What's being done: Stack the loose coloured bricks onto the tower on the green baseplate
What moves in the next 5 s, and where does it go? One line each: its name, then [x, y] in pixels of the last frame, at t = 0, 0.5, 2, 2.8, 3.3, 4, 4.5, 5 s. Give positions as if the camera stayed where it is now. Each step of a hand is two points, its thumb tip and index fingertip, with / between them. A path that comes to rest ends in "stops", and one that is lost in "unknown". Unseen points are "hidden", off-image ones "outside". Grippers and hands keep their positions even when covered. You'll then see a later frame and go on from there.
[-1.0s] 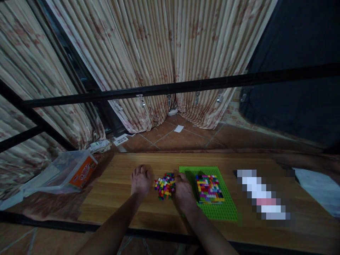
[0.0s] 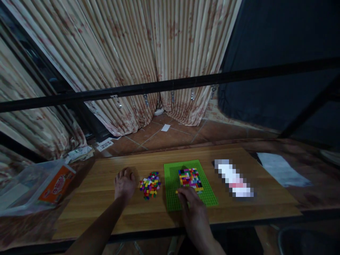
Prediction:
small yellow brick: [177, 192] [201, 182] [199, 178] hidden hidden hidden hidden hidden
small yellow brick: hidden hidden hidden hidden hidden [155, 191] [162, 196] [205, 183]
right hand: [182, 193]/[176, 193] [204, 183]/[203, 183] [198, 179]/[199, 178] [208, 177]/[204, 181] [185, 195]/[183, 193] [158, 193]/[153, 196] [165, 198]/[160, 197] [207, 184]/[203, 181]

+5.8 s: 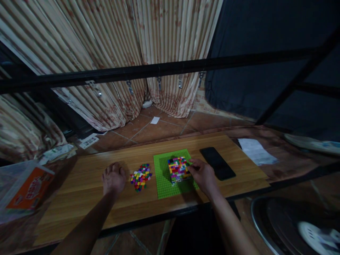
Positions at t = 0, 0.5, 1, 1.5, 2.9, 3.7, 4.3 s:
small yellow brick: [188, 164] [190, 165] [190, 165] [167, 178] [182, 178] [189, 170] [190, 170]
right hand: [188, 166]/[188, 162] [189, 165]/[188, 163] [189, 165]/[189, 163] [170, 182]/[165, 178] [184, 183]/[181, 178] [191, 172]/[188, 169] [190, 171]/[189, 169]

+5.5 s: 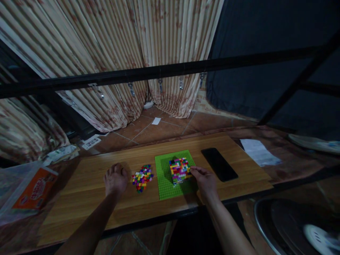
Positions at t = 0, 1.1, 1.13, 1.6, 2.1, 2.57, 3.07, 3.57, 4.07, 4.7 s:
right hand: [190, 169]/[190, 169] [209, 165]/[224, 160] [208, 165]/[224, 160] [208, 164]/[223, 158] [208, 163]/[223, 158] [221, 166]/[220, 163] [222, 157]/[226, 165] [228, 155]/[229, 166] [239, 162]/[237, 164] [243, 168]/[241, 169]

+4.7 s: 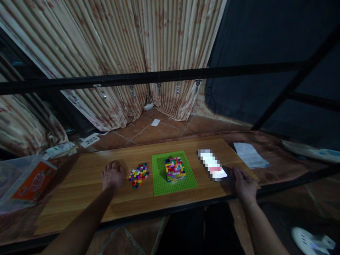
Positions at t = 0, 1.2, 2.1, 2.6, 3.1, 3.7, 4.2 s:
small pink-purple brick: hidden hidden [146, 172] [146, 180] stops
right hand: [234, 169]/[232, 170] [199, 187]/[196, 184] [146, 170]/[145, 170] [143, 181]/[145, 181] [141, 182]/[143, 187] [143, 182]/[144, 189] [144, 181]/[142, 185]

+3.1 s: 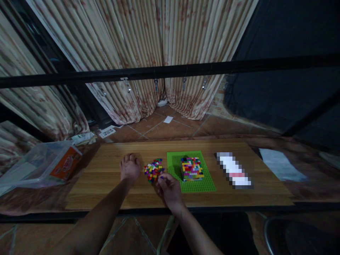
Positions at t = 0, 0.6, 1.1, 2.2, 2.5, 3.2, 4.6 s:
pile of loose coloured bricks: [154, 170] [154, 170] [154, 170] [154, 170] [154, 170] [150, 173] [154, 179]
right hand: [159, 177]/[160, 182] [160, 177]/[161, 184] [161, 176]/[159, 180] [165, 173]/[161, 175] [163, 175]/[161, 173] [143, 170]/[146, 160] [140, 180]/[143, 170]

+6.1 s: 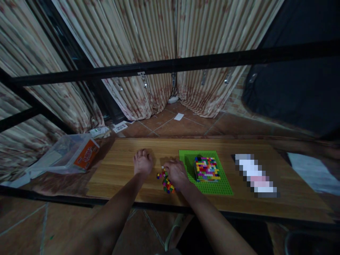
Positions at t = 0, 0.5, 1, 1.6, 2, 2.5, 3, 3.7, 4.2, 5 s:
small purple brick: hidden hidden hidden hidden hidden hidden hidden hidden [167, 171] [173, 164]
right hand: [166, 168]/[164, 170] [166, 166]/[164, 169] [165, 164]/[163, 165] [166, 171]/[161, 170] [169, 170]/[164, 168] [168, 168]/[163, 170] [173, 170]/[165, 168] [167, 171]/[165, 173] [168, 171]/[165, 174] [173, 164]/[172, 164]

